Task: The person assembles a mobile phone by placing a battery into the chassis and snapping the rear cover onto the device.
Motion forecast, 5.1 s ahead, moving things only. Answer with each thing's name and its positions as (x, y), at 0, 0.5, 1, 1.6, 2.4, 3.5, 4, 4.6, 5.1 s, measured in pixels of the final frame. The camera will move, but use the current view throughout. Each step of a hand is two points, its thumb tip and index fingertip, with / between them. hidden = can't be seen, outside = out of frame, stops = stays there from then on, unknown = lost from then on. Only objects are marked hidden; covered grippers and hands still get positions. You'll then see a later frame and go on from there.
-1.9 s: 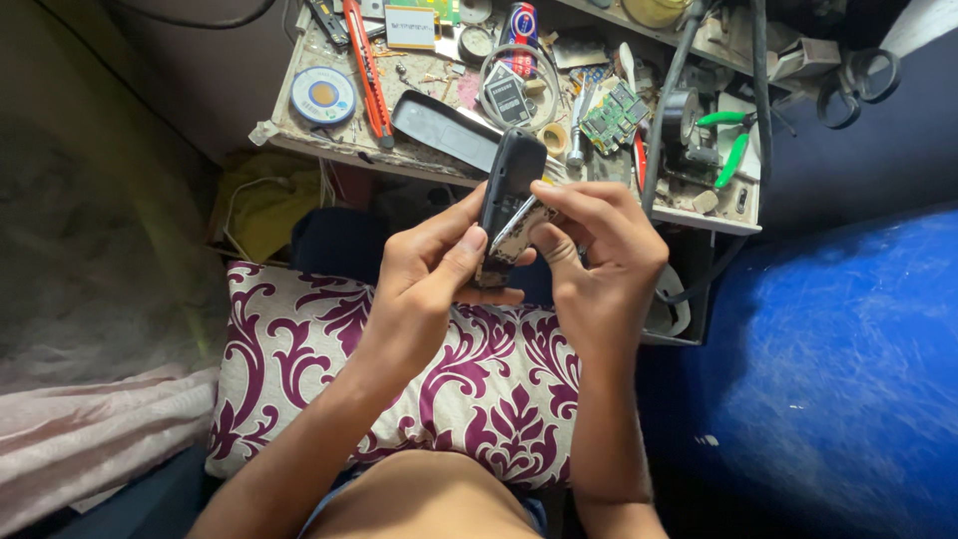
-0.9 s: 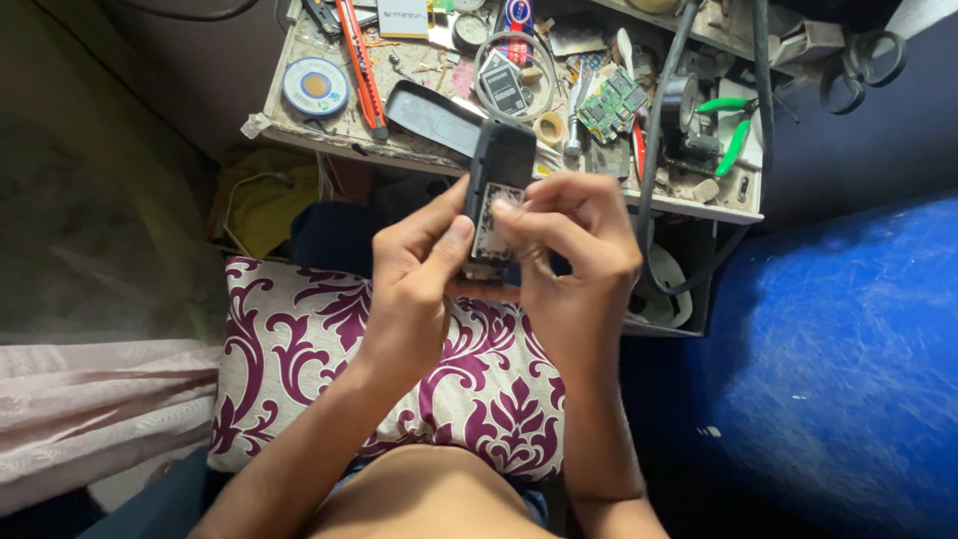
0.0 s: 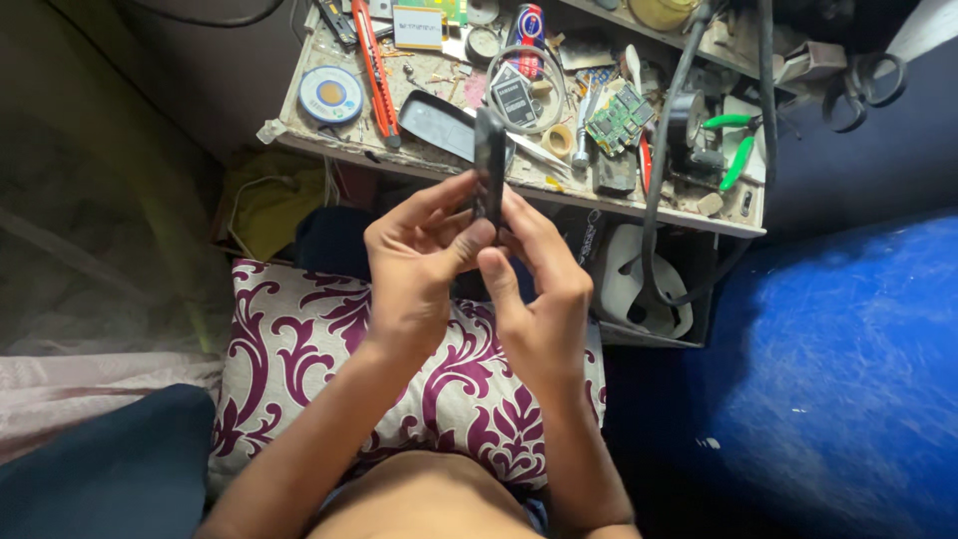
black keypad phone: (489, 177) (487, 189) (508, 197) (507, 201) (534, 143) (538, 149) (546, 149) (542, 166) (549, 164)
left hand: (487, 228)/(476, 174) (484, 233)/(454, 174) (481, 256)/(446, 196) (498, 346)/(492, 325) (551, 334)/(547, 323) (538, 332)/(533, 328) (541, 333)/(539, 334) (540, 334)/(533, 331) (537, 332)/(528, 332)
right hand: (488, 248)/(505, 196) (510, 225)/(494, 199) (525, 224)/(511, 206) (517, 221)/(512, 195) (539, 172)/(538, 139) (549, 173)/(535, 149) (554, 177)/(543, 150) (551, 191)/(531, 170) (556, 188)/(538, 165)

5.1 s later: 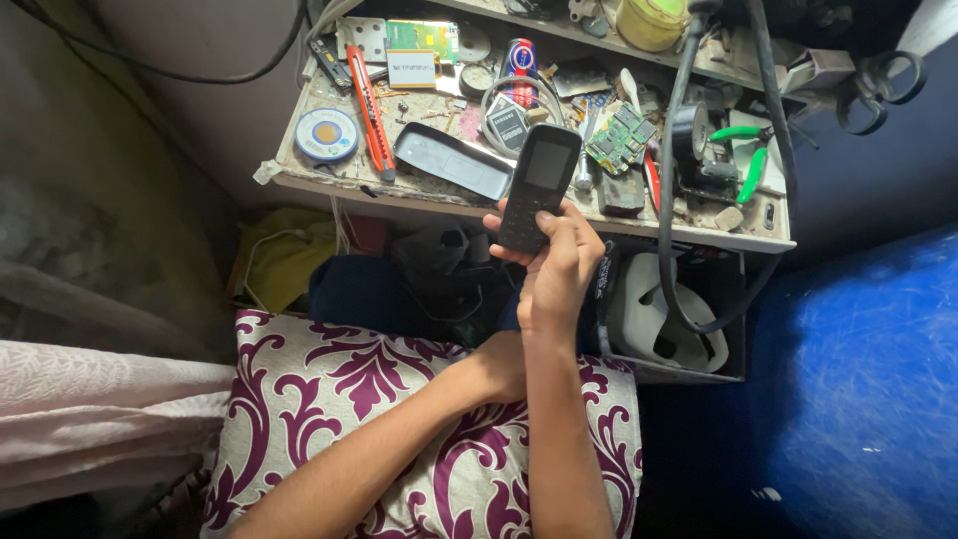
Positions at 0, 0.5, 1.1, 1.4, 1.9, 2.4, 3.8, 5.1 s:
left hand: (552, 374)/(542, 375) (548, 373)/(539, 372) (547, 371)/(542, 367) (498, 345)/(491, 319) (481, 369)/(471, 356) (547, 355)/(542, 348) stops

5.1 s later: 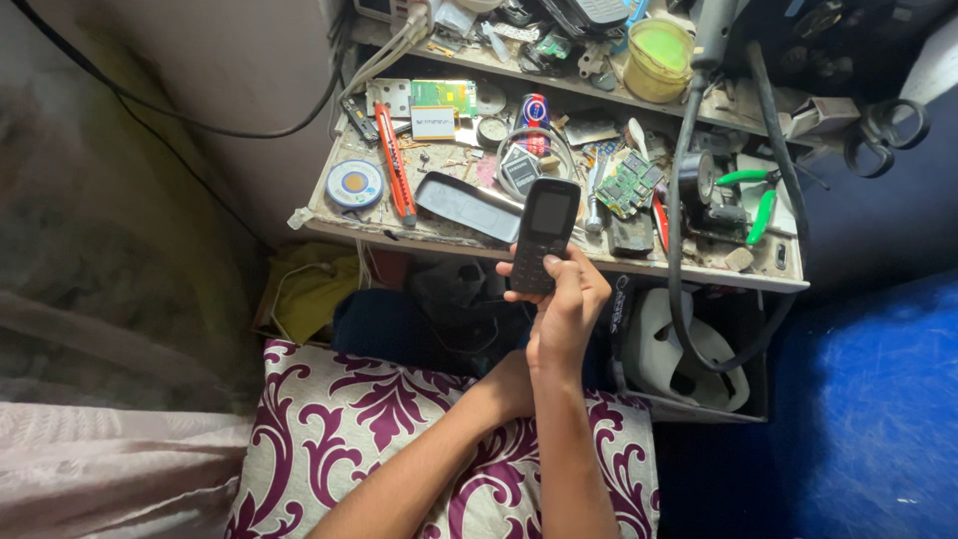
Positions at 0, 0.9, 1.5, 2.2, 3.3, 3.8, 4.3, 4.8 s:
black keypad phone: (543, 237) (545, 235) (541, 224) (512, 219) (414, 219) (418, 226) (396, 229) (370, 260)
dark phone rear cover: (469, 208) (469, 208) (469, 208) (469, 208) (469, 208) (469, 208) (469, 208) (450, 188)
left hand: (569, 390)/(562, 384) (564, 391)/(556, 386) (555, 391)/(544, 387) (517, 247)/(500, 188) (433, 235)/(364, 162) (437, 240)/(383, 168) (411, 247)/(362, 177) (364, 255)/(387, 214)
right hand: (553, 260)/(532, 236) (558, 259)/(536, 237) (554, 256)/(533, 230) (520, 268)/(533, 226) (549, 252)/(545, 256) (525, 253)/(524, 245) (500, 244)/(505, 234) (463, 210)/(469, 205)

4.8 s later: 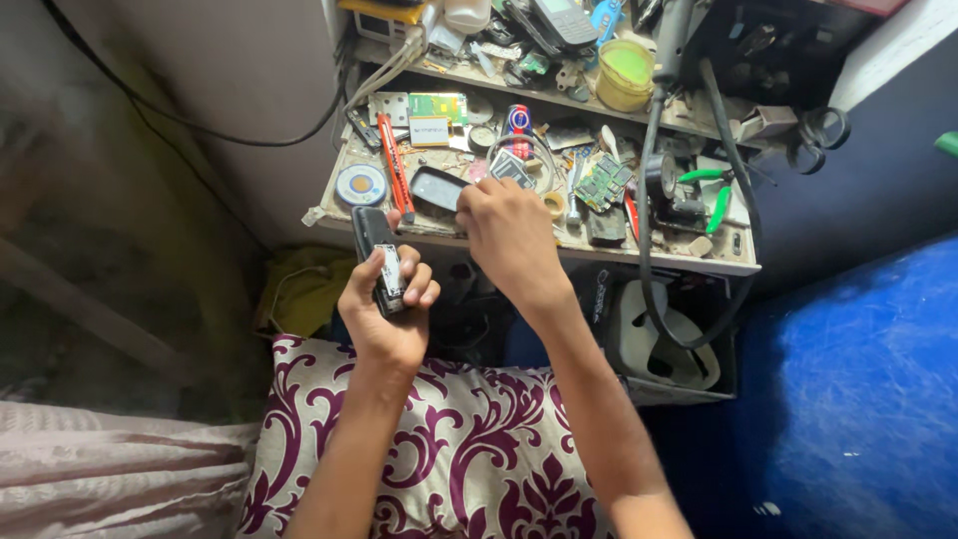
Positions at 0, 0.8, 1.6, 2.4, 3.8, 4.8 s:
black keypad phone: (379, 259) (407, 265) (433, 258) (486, 280) (526, 251) (523, 251)
dark phone rear cover: (451, 193) (381, 253) (397, 248) (465, 272) (526, 242) (531, 245)
left hand: (375, 254)/(393, 217) (355, 253)/(395, 213) (380, 254)/(432, 207) (481, 276)/(491, 264) (495, 274)/(490, 255) (529, 282)/(530, 243)
right hand: (462, 213)/(468, 209) (411, 266)/(420, 244) (427, 286)/(434, 241) (474, 240)/(474, 216) (524, 256)/(545, 241) (539, 272)/(547, 254)

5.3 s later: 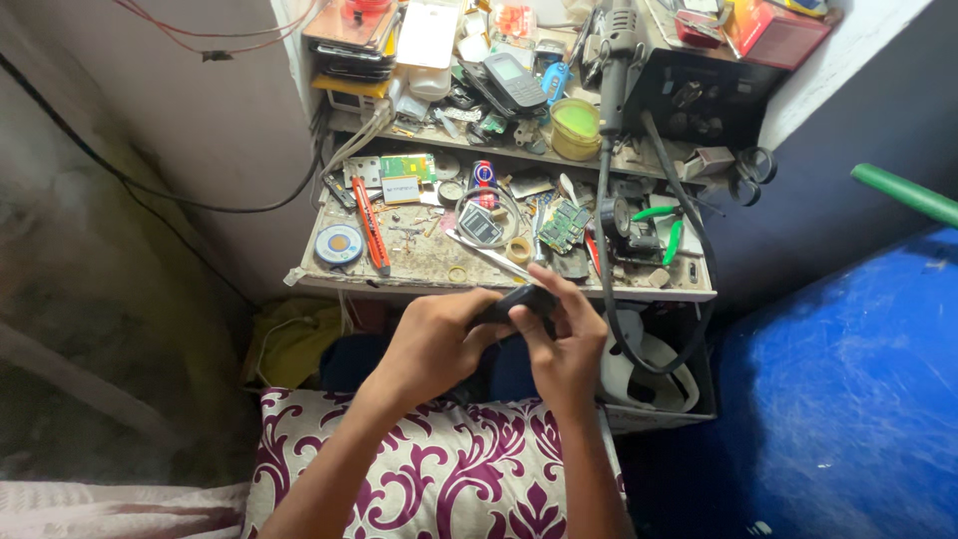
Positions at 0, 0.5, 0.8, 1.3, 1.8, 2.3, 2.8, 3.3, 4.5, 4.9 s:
black keypad phone: (512, 305) (509, 310) (502, 316) (471, 116) (402, 18) (383, 18) (402, 28) stops
red and black phone: (699, 28) (699, 28) (699, 28) (699, 28) (699, 28) (699, 28) (704, 30) (707, 20) outside outside
left hand: (503, 332)/(506, 304) (478, 314)/(478, 285) (471, 283)/(475, 265) (455, 424)/(447, 396) (451, 415)/(444, 385) (446, 412)/(433, 374) (448, 414)/(439, 381) (449, 409)/(448, 401) stops
right hand: (519, 305)/(546, 266) (528, 324)/(551, 306) (516, 320)/(484, 314) (488, 154)/(502, 107) (427, 38)/(452, 18) (409, 7)/outside (696, 29)/(738, 11) (674, 27)/(706, 16) outside outside

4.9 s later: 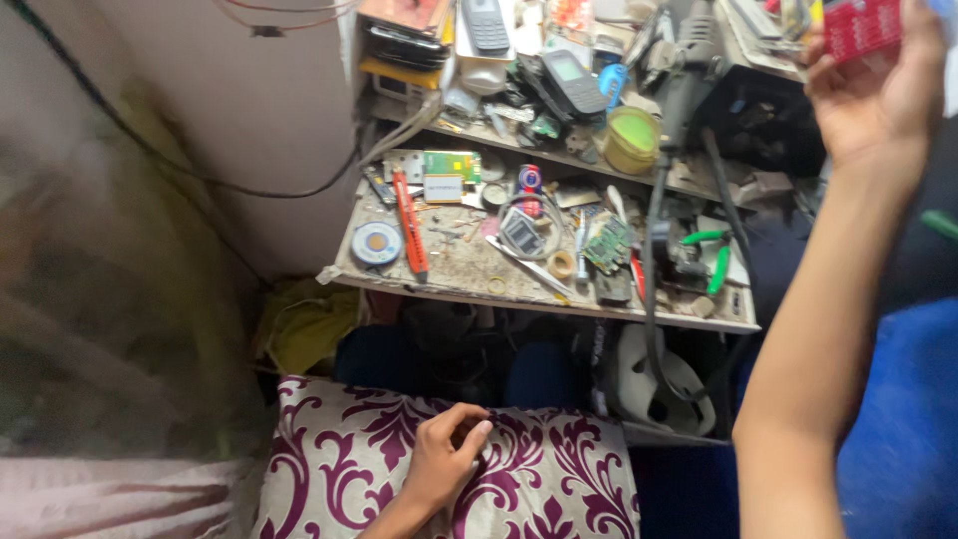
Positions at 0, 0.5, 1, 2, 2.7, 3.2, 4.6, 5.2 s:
red and black phone: (861, 22) (482, 330) (478, 299) (504, 272) (510, 280) (506, 283) (504, 292) (506, 299)
long thin metal tool: hidden hidden hidden hidden hidden (742, 321) (612, 265) (630, 274)
red and white toothbrush: (635, 260) (635, 260) (635, 260) (646, 276) (659, 282) stops
left hand: (487, 423)/(486, 416) (492, 355)/(484, 309) (463, 288)/(486, 287) (486, 256)/(506, 245) (496, 265)/(514, 251) (493, 270)/(511, 259) (485, 272)/(515, 258) (500, 279)/(518, 269)
right hand: (924, 9)/(856, 21) (504, 365)/(510, 337) (622, 319)/(622, 309) (671, 305)/(658, 292) (666, 280)/(666, 285) (814, 345)/(807, 345) (576, 256)/(578, 253) (580, 263)/(589, 261)

